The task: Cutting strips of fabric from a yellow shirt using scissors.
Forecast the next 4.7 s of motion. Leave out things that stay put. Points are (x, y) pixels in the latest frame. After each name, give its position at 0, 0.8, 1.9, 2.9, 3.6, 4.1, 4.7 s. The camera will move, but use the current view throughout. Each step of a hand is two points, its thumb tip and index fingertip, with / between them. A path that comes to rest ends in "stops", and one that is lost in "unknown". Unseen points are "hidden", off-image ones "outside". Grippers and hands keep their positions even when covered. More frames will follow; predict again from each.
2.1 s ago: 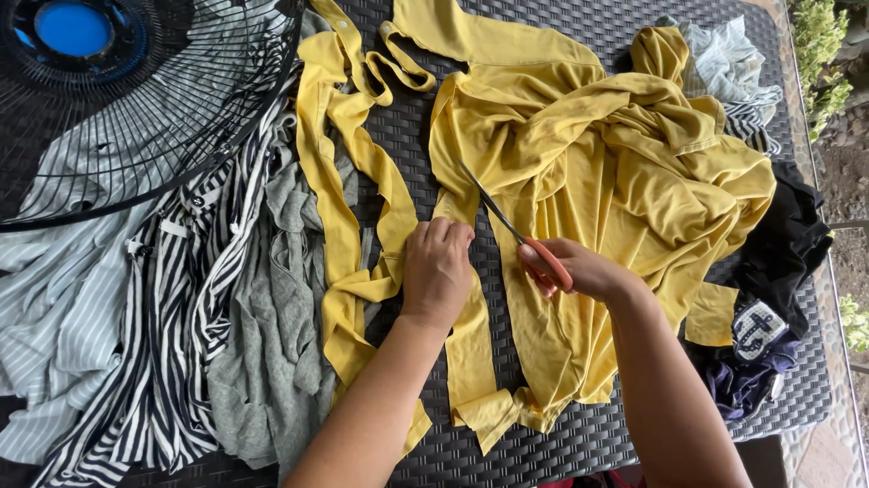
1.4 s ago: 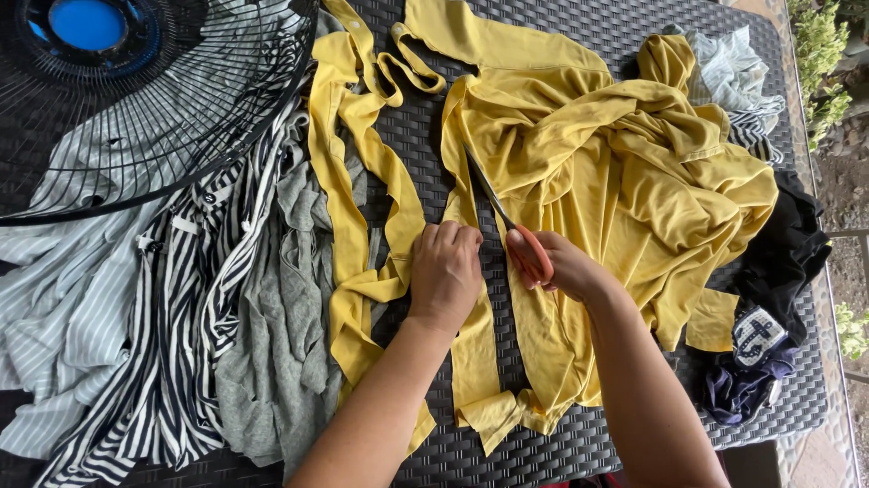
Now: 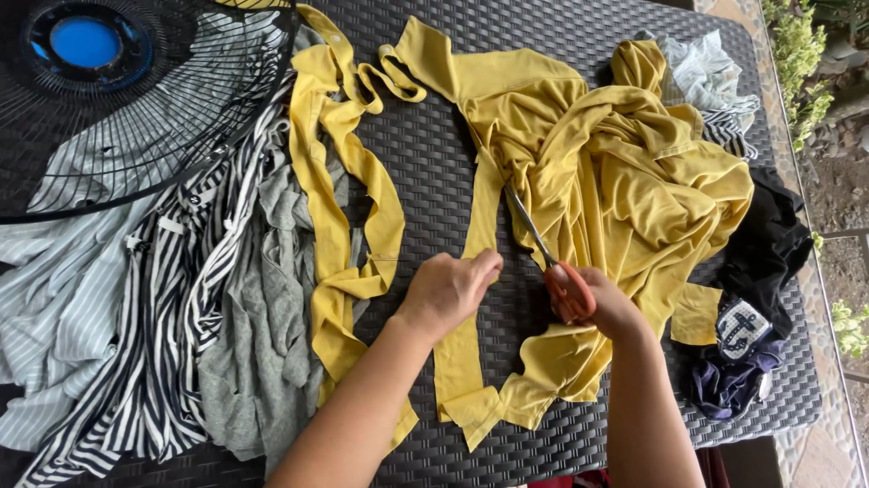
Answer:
orange-handled scissors: (550, 262) (515, 207) (498, 299) (533, 296) (522, 277) (512, 266) (503, 390)
yellow fabric strip: (458, 332) (446, 346) (458, 359) (459, 342) (459, 339) (459, 340) (445, 347)
left hand: (501, 269)/(493, 263) (477, 292)/(464, 293) (487, 296)/(467, 305) (452, 257)/(455, 251) (450, 257)/(452, 252) (449, 259)/(453, 253) (413, 221)/(414, 222)
right hand: (556, 265)/(553, 297) (517, 210)/(513, 255) (511, 301)/(479, 338) (544, 305)/(530, 318) (531, 280)/(541, 313) (517, 272)/(525, 307) (471, 420)/(486, 400)

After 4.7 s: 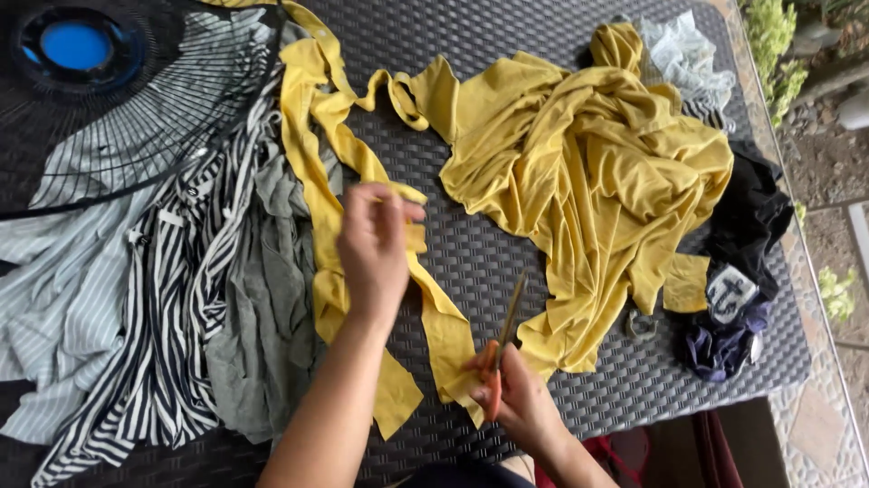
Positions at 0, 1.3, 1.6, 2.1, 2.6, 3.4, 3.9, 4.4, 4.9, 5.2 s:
orange-handled scissors: (498, 352) (640, 332) (620, 286) (552, 346) (538, 386) (504, 357) (492, 335) (490, 328) (493, 332) (494, 324)
yellow shirt: (595, 169) (558, 176) (553, 183) (555, 180) (567, 178) (549, 179) (543, 174) (535, 172) (536, 170) (541, 168)
yellow fabric strip: (440, 314) (327, 279) stops
left hand: (400, 192)/(400, 193) (333, 80)/(358, 22) (478, 147)/(451, 123) (472, 148)/(463, 115) (472, 319)/(467, 311) (472, 329)/(470, 319) (472, 339)/(472, 328) (478, 344)/(473, 333) (483, 345)/(475, 334) (443, 215)/(446, 187)
right hand: (469, 382)/(483, 364) (607, 343)/(601, 321) (595, 293)/(591, 295) (570, 370)/(544, 372) (540, 401)/(551, 429) (504, 368)/(512, 395) (493, 345)/(497, 378) (495, 338)/(494, 369) stops

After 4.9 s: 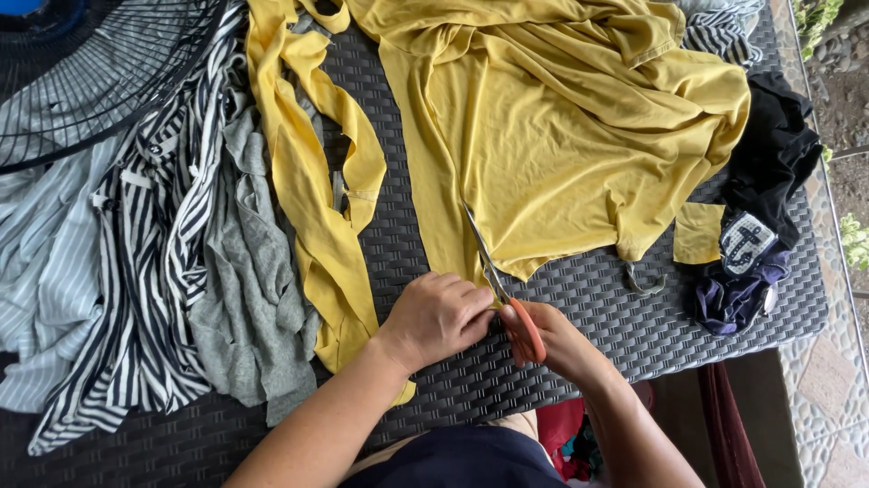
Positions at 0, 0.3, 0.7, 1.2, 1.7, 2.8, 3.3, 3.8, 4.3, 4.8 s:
orange-handled scissors: (504, 297) (505, 289) (500, 294) (491, 266) (490, 261) (472, 209) (608, 117) (652, 195) (517, 223) (490, 198)
yellow shirt: (554, 119) (560, 117) (568, 116) (558, 100) (558, 100) (558, 100) (558, 100) (576, 97) (582, 107) (582, 107)
yellow fabric strip: hidden hidden hidden hidden hidden (427, 261) (427, 261) (427, 261) (489, 200) (479, 152)
left hand: (492, 312)/(484, 301) (450, 174)/(453, 142) (435, 193)/(395, 126) (448, 236)/(390, 124) (450, 239)/(388, 122) (450, 237)/(390, 122) (419, 64)/(410, 9) (423, 57)/(411, 9) (458, 205)/(454, 194) (459, 199)/(456, 193)
right hand: (505, 305)/(503, 333) (509, 304)/(510, 334) (507, 304)/(511, 339) (499, 274)/(497, 315) (491, 267)/(497, 302) (470, 217)/(477, 255) (583, 148)/(565, 138) (623, 208)/(609, 180) (531, 227)/(522, 258) (492, 206)/(486, 250)

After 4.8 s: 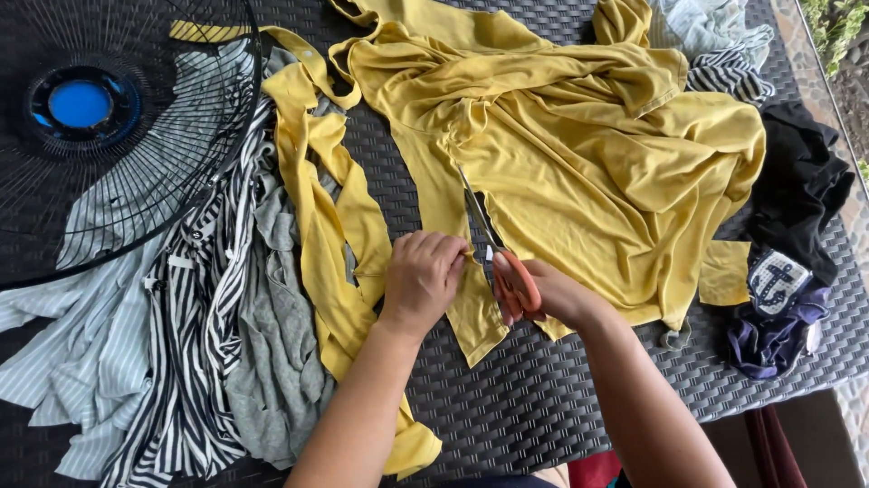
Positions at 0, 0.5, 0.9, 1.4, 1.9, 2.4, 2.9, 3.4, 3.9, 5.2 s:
orange-handled scissors: (496, 249) (483, 238) (478, 220) (476, 213) (479, 212) (530, 227) (521, 200) (521, 191) (493, 186) (412, 362)
yellow fabric strip: (459, 258) (432, 244) (433, 249) (419, 250) (408, 250) (345, 247) (350, 244) (346, 248) (355, 250) (354, 308)
left hand: (466, 252)/(463, 247) (463, 253)/(459, 247) (466, 259)/(457, 251) (461, 260)/(453, 252) (452, 254)/(451, 252) (450, 243)/(440, 250) (447, 240)/(438, 258) (443, 243)/(435, 256) (444, 244)/(434, 263) (295, 140)/(294, 148)
right hand: (498, 258)/(497, 299) (486, 241)/(490, 279) (483, 221)/(487, 266) (484, 213)/(480, 259) (487, 216)/(483, 254) (535, 230)/(544, 259) (528, 206)/(534, 227) (528, 198)/(547, 219) (501, 196)/(529, 218) (419, 384)/(424, 378)

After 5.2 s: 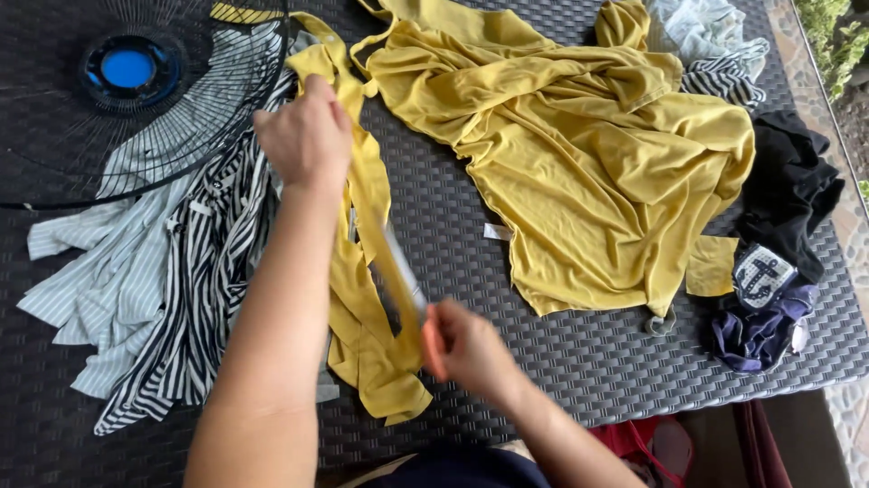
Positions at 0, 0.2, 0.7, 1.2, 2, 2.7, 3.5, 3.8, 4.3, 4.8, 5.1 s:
orange-handled scissors: (420, 309) (413, 311) (552, 323) (549, 311) (618, 275) (608, 257) (612, 242) (611, 245) (608, 265) (512, 400) (538, 436)
yellow shirt: (577, 149) (577, 149) (570, 163) (544, 174) (538, 169) (541, 172) (537, 165) (549, 168) (541, 171) (540, 183) (540, 183)
yellow fabric strip: (369, 224) (351, 232) hidden hidden hidden hidden hidden hidden hidden hidden hidden
left hand: (331, 102)/(330, 109) (332, 119)/(328, 102) (495, 116)/(474, 92) (425, 90)/(411, 59) (459, 222)/(426, 133) (443, 81)/(437, 63) (391, 24)/(400, 23) (468, 252)/(451, 252) (461, 326)/(458, 319) (453, 321)/(449, 320) (455, 323)/(452, 317)
right hand: (424, 329)/(430, 325) (424, 344)/(435, 333) (534, 340)/(538, 312) (543, 309)/(522, 321) (609, 296)/(590, 295) (594, 278)/(581, 270) (594, 268)/(576, 267) (595, 268)/(578, 266) (590, 291)/(577, 285) (517, 426)/(511, 443) (548, 461)/(537, 480)

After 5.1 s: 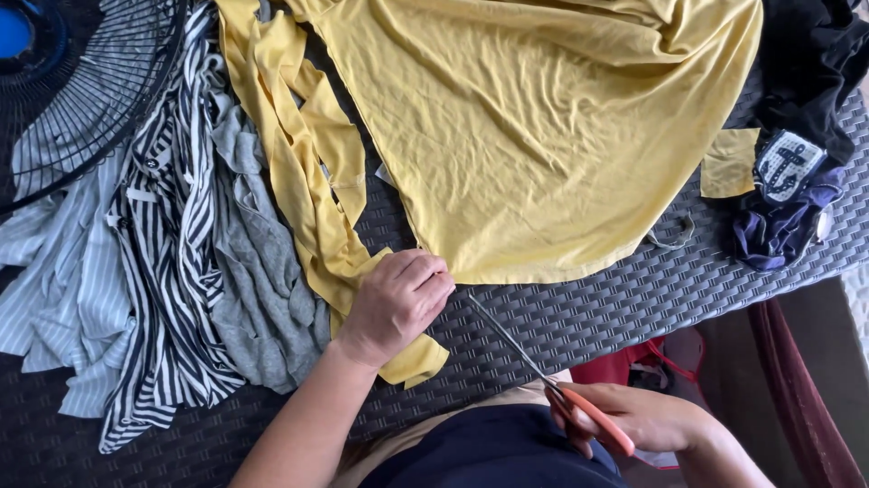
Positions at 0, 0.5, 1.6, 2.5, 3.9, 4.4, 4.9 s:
orange-handled scissors: (553, 386) (539, 334) (528, 330) (496, 279) (463, 208) (436, 158) (421, 137)
yellow shirt: (527, 111) (527, 111) (543, 115) (546, 113) (546, 105) (539, 95) (532, 95)
left hand: (453, 288)/(448, 283) (448, 290)/(449, 288) (473, 283)/(472, 277) (477, 287)/(477, 281) (479, 295)/(469, 294) (479, 301)/(471, 297) (475, 301)/(483, 254)
right hand: (566, 414)/(555, 425) (552, 355)/(543, 374) (533, 344)/(539, 373) (499, 287)/(502, 320) (457, 217)/(469, 251) (434, 164)/(449, 210) (418, 140)/(440, 194)

